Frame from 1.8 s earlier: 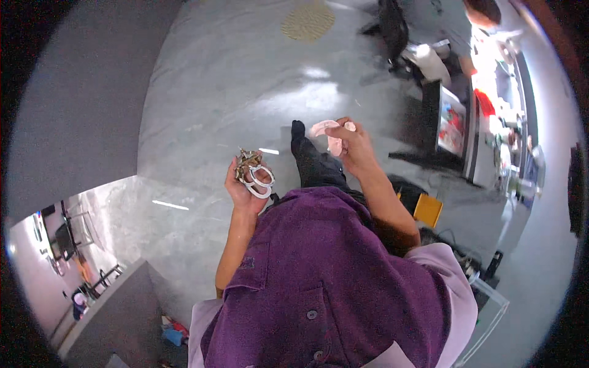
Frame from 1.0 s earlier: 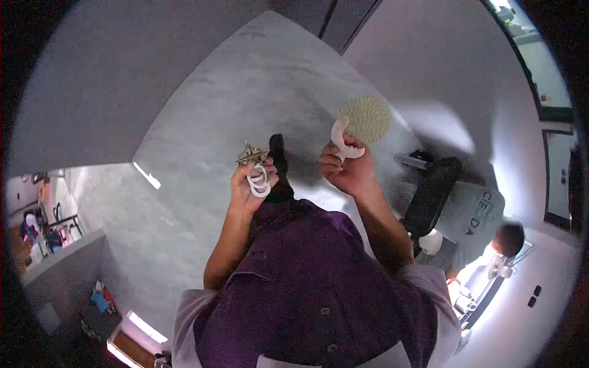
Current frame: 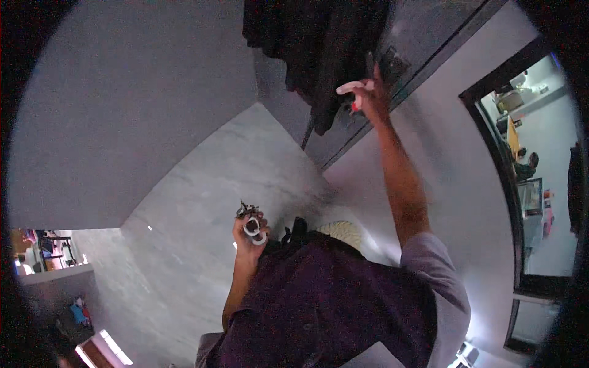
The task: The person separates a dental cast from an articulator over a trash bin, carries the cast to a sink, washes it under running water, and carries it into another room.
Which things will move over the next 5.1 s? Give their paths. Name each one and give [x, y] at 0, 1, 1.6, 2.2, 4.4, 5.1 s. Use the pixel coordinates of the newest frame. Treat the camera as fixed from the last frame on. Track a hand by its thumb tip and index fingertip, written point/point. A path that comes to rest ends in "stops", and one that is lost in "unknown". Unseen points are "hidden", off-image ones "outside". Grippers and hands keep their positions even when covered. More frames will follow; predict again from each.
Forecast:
brass dental articulator with white rings: [251, 223] [256, 218] [245, 231] [277, 248] hidden [429, 48]
pink horseshoe-shaped dental cast: [353, 88] [333, 166] [298, 177] [303, 187] hidden [443, 45]
small pink partial dental cast: hidden [353, 158] [295, 157] hidden hidden [446, 44]
dark gray door with black sign: [336, 60] [230, 36] [160, 84] [136, 171] [463, 75] [469, 35]
left hand: [247, 213]/[254, 207] [250, 210]/[261, 204] [238, 225]/[243, 219] [263, 251]/[261, 244] [414, 130]/[409, 123] [427, 44]/[427, 46]
right hand: [350, 87]/[355, 76] [336, 167]/[335, 160] [306, 170]/[295, 166] [297, 176]/[282, 186] [428, 103]/[424, 107] [444, 43]/[443, 44]

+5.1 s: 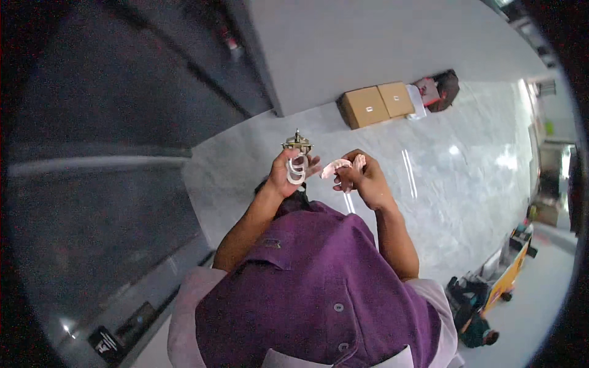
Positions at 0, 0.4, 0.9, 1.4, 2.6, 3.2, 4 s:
brass dental articulator with white rings: [296, 156] [400, 103] [496, 104] [524, 99] [549, 118] [553, 136] [561, 162]
pink horseshoe-shaped dental cast: [337, 166] [442, 116] [513, 121] [536, 109] [550, 128] [556, 147] [560, 167]
small pink partial dental cast: [359, 163] [457, 121] [520, 128] [540, 113] [551, 132] [556, 151] [560, 171]
left hand: [294, 144]/[306, 142] [403, 97]/[408, 100] [498, 99]/[499, 103] [524, 93]/[524, 98] [549, 117]/[548, 120] [554, 135]/[553, 138] [562, 162]/[560, 163]
right hand: [344, 160]/[344, 158] [446, 119]/[444, 117] [516, 122]/[514, 121] [538, 109]/[536, 109] [551, 128]/[550, 128] [557, 148]/[556, 148] [560, 168]/[560, 168]

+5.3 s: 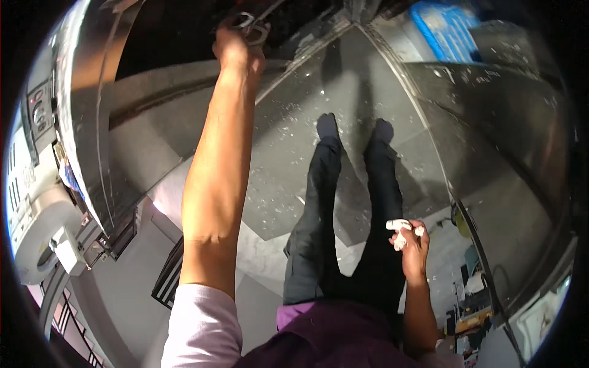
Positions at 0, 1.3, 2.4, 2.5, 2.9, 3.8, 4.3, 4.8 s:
pink horseshoe-shaped dental cast: [399, 228] hidden [369, 140] [378, 137] [241, 342] hidden hidden hidden
small pink partial dental cast: [419, 231] hidden [391, 139] [410, 139] outside hidden hidden hidden
left hand: [233, 16]/[242, 10] [132, 45]/[132, 41] [184, 10]/[177, 9] [252, 16]/[267, 16] [160, 324]/[209, 187] unknown
right hand: [405, 225]/[406, 220] [396, 156]/[398, 152] [375, 136]/[374, 129] [390, 134]/[389, 121] outside unknown

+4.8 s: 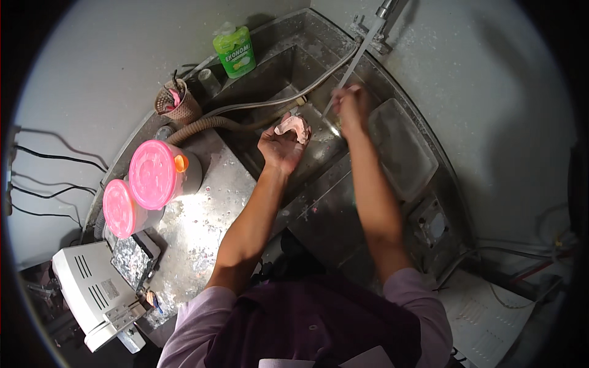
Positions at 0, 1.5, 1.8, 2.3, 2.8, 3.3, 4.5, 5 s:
pink horseshoe-shaped dental cast: [294, 126] hidden [305, 128] [294, 145] [313, 142] hidden [288, 151] [290, 147]
metal faucet handle: [382, 45] [382, 45] [382, 45] [382, 45] [382, 45] [382, 45] [396, 51] [444, 102]
left hand: [273, 126]/[288, 110] [299, 102]/[302, 99] [309, 118]/[310, 120] [281, 130]/[290, 133] [302, 127]/[313, 125] [322, 126]/[323, 131] [286, 137]/[287, 142] [284, 128]/[288, 132]
right hand: [339, 87]/[340, 84] [314, 103]/[310, 105] [318, 121]/[315, 124] [312, 128]/[309, 129] [332, 123]/[327, 121] [300, 149]/[296, 148] [393, 53]/[400, 51] [296, 149]/[299, 144]

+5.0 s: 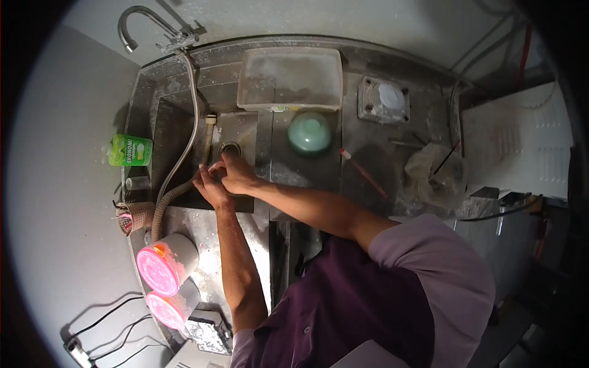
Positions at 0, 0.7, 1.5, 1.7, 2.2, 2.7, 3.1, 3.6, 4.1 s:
pink horseshoe-shaped dental cast: [217, 172] [325, 213] [466, 331] [462, 323] [430, 364] outside [461, 359] [470, 356] [485, 349]
left hand: [200, 166]/[208, 164] [216, 245]/[219, 243] [362, 253]/[360, 262] [432, 255]/[427, 261] [455, 250]/[454, 252] [478, 323]/[481, 318] [464, 364]/outside [488, 340]/[487, 337] [497, 340]/[496, 339]
right hand: [220, 170]/[219, 164] [326, 217]/[320, 212] [469, 331]/[469, 326] [460, 326]/[462, 322] [432, 364]/[432, 363] outside [461, 360]/[460, 359] [470, 357]/[470, 356] [486, 349]/[485, 348]

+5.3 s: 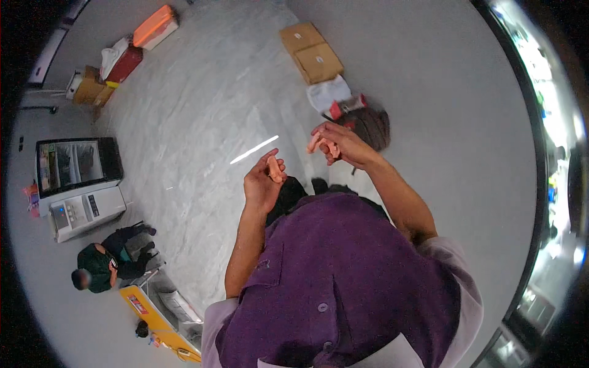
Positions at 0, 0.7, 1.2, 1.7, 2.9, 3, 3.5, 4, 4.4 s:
pink horseshoe-shaped dental cast: [320, 142] outside outside hidden hidden hidden outside outside outside
small pink partial dental cast: [275, 169] [204, 2] outside hidden hidden hidden hidden hidden hidden
left hand: [265, 159]/[277, 148] outside outside outside outside outside outside outside outside
right hand: [322, 127]/[315, 133] outside outside outside outside outside outside outside outside

